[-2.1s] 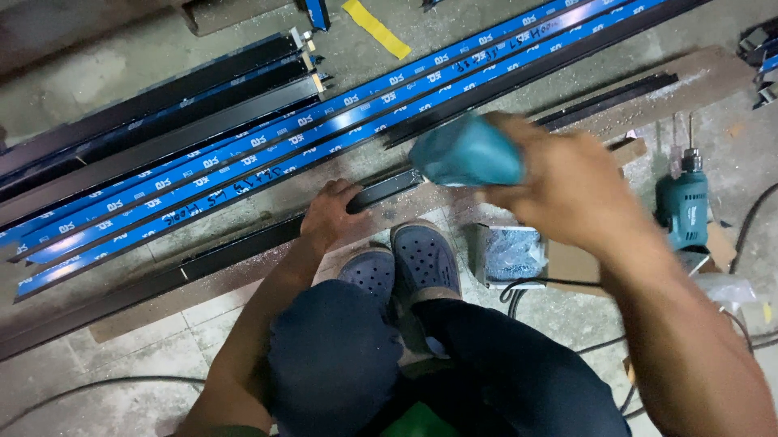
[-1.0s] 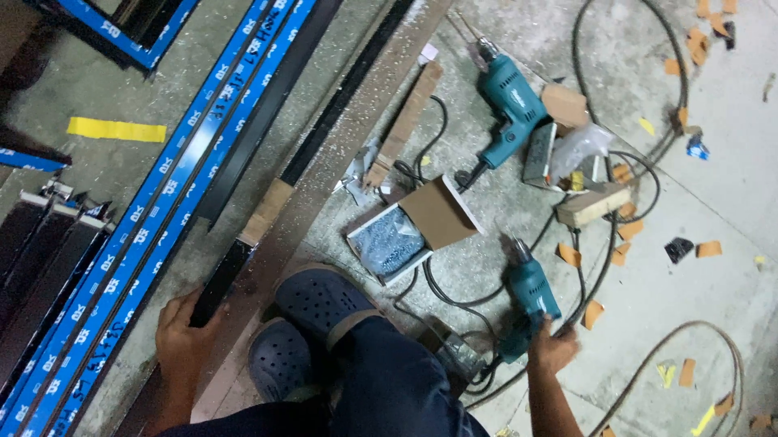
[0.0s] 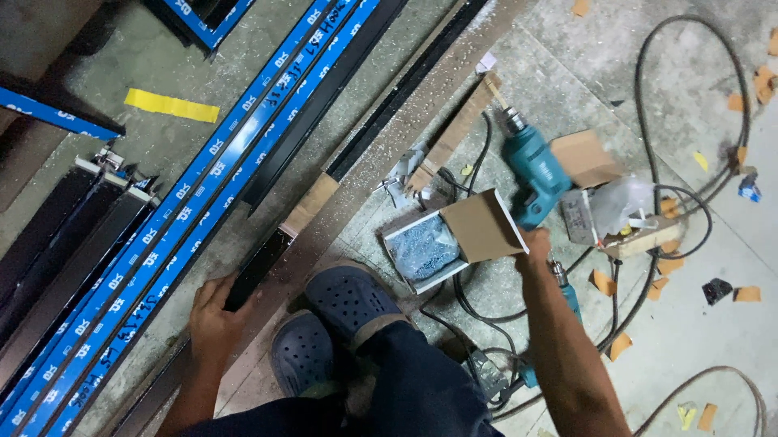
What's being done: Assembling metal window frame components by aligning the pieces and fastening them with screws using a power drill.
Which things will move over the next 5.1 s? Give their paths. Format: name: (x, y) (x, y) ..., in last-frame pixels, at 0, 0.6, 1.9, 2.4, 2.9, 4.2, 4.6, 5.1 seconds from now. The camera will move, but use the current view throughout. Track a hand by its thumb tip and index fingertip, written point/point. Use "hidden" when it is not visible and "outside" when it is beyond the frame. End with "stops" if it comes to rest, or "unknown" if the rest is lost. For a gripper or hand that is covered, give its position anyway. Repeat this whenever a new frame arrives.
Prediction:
teal power drill with long bit: (535, 170) (511, 230) (511, 230) (511, 230) (511, 230) (516, 227) (523, 241) (525, 240)
right hand: (513, 222)/(529, 233) (508, 295)/(527, 294) (438, 242)/(436, 236) (457, 149)/(461, 150) (468, 143)/(468, 144) (516, 254)/(554, 244) (515, 259)/(560, 258) (550, 242)/(547, 246)

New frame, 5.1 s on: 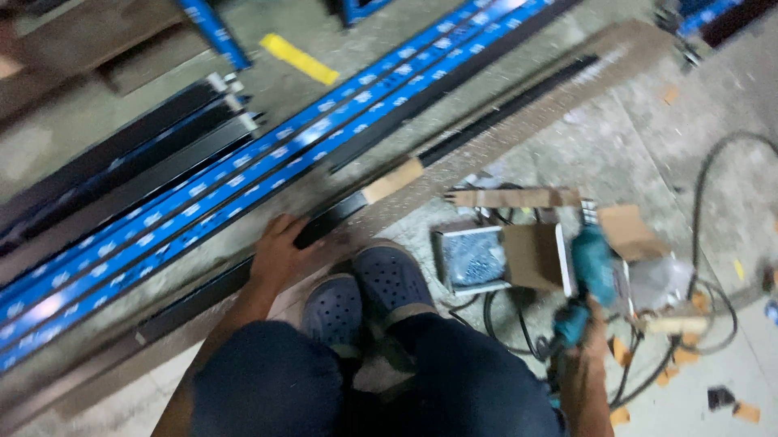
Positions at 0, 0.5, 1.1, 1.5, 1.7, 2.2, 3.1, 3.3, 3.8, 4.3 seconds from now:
teal power drill with long bit: (591, 267) (476, 262) (203, 277) (203, 273) (221, 267) (244, 249) (308, 203) (312, 199) (334, 189) (343, 188)
right hand: (586, 290)/(578, 294) (595, 285)/(646, 242) (452, 261)/(470, 195) (441, 259)/(452, 194) (443, 257)/(447, 190) (424, 243)/(422, 175) (407, 210)/(397, 150) (404, 206)/(390, 145) (412, 202)/(397, 148) (410, 206)/(394, 155)

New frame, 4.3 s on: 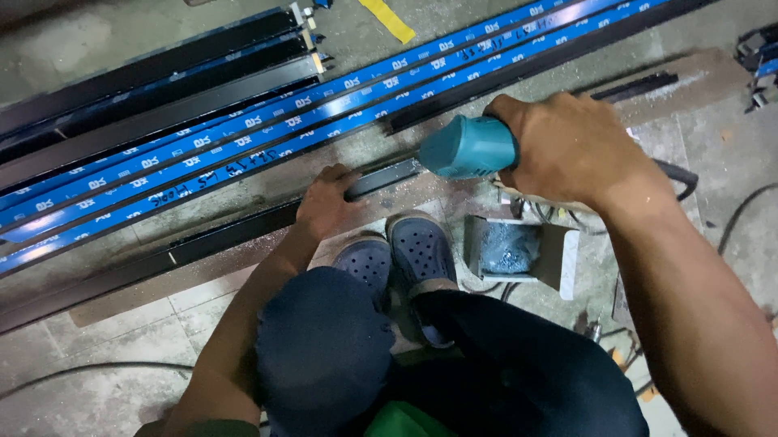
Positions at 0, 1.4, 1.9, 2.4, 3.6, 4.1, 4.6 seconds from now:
teal power drill with long bit: (469, 148) (677, 232) (621, 256) (633, 234) stops
small cardboard box of screws: (508, 249) (508, 249) (508, 249) (504, 251) (491, 257) stops
open cardboard box with plastic bag: (621, 301) (621, 301) (621, 301) (621, 301) (729, 296) (777, 156) (744, 193)
left hand: (366, 205)/(356, 177) (363, 203)/(357, 174) (358, 202)/(353, 176) (357, 202)/(354, 175) (348, 208)/(347, 178) (353, 210)/(353, 176) (346, 211)/(346, 178)
right hand: (500, 183)/(494, 129) (668, 260)/(687, 253) (625, 278)/(604, 271) (488, 280)/(535, 251) (660, 327)/(654, 328) (708, 216)/(703, 208) (699, 212)/(688, 213)

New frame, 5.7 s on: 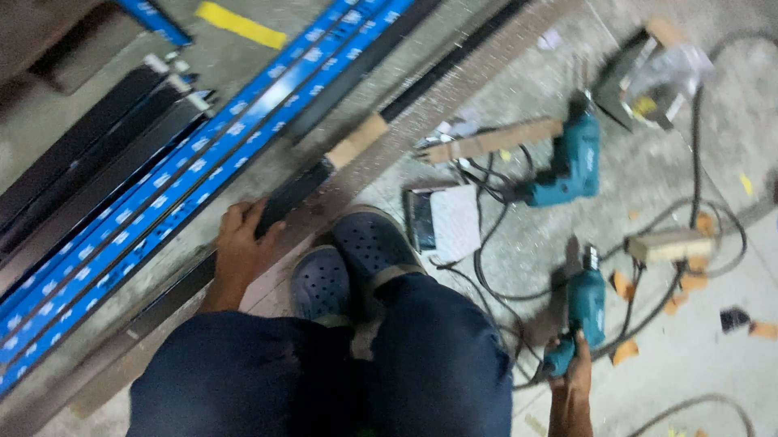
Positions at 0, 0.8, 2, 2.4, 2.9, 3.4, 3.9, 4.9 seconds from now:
teal power drill with short bit: (586, 310) (249, 210) (249, 198) (251, 191) (215, 191) (196, 193) (189, 200) (204, 196)
right hand: (580, 329)/(575, 327) (420, 217)/(430, 147) (396, 210)/(408, 144) (388, 199)/(378, 133) (359, 192)/(348, 132) (339, 183)/(320, 123) (335, 184)/(314, 127) (341, 181)/(315, 126)

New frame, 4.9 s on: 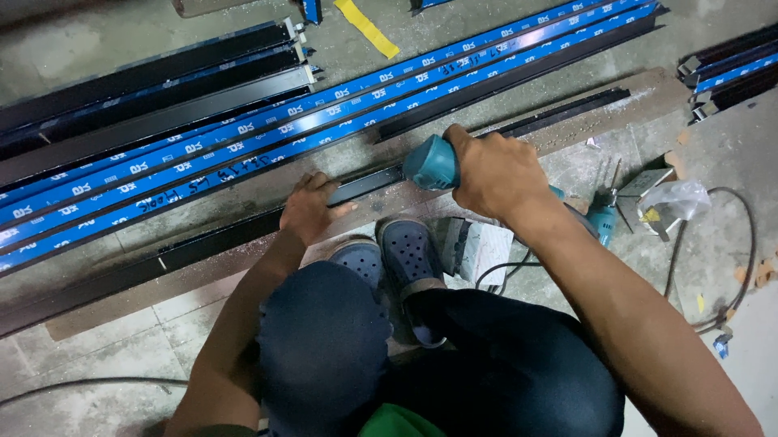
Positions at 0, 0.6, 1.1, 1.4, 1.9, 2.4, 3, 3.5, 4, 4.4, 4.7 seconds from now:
teal power drill with short bit: (432, 164) (432, 162) (438, 166) (435, 165) (437, 163) (442, 163) (475, 169) (598, 340) (559, 361) (595, 338) (595, 338)
right hand: (463, 191)/(455, 139) (463, 189)/(457, 140) (467, 193)/(460, 140) (467, 188)/(455, 141) (466, 187)/(458, 141) (471, 190)/(459, 139) (487, 211)/(492, 153) (587, 367)/(573, 356) (557, 378)/(537, 375) (491, 287)/(547, 273) (497, 275)/(530, 253)

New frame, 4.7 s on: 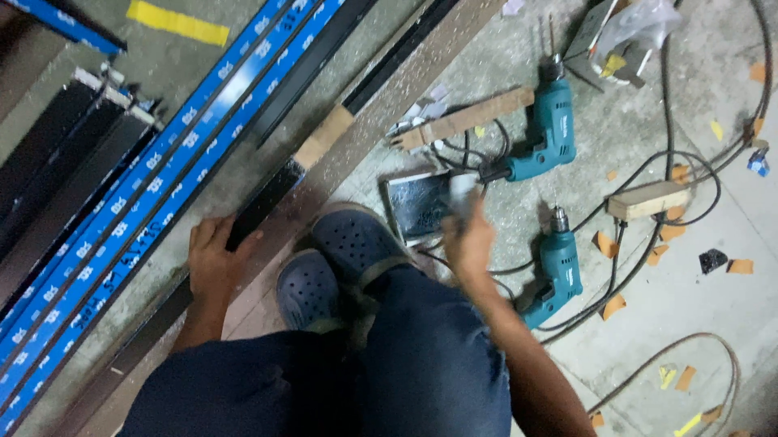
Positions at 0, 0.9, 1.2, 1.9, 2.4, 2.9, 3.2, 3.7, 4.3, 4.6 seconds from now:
teal power drill with long bit: (552, 125) (552, 125) (552, 125) (552, 125) (552, 125) (541, 142) (528, 150) (527, 129) stops
small cardboard box of screws: (425, 206) (438, 219) stops
right hand: (449, 226)/(474, 187) (491, 222)/(486, 231) (489, 212)/(509, 203) (438, 231)/(433, 224) (481, 186)/(479, 188) (526, 92)/(531, 89) (489, 123)/(489, 123) (430, 81)/(444, 82) (434, 83)/(437, 83) (440, 83)/(436, 80)

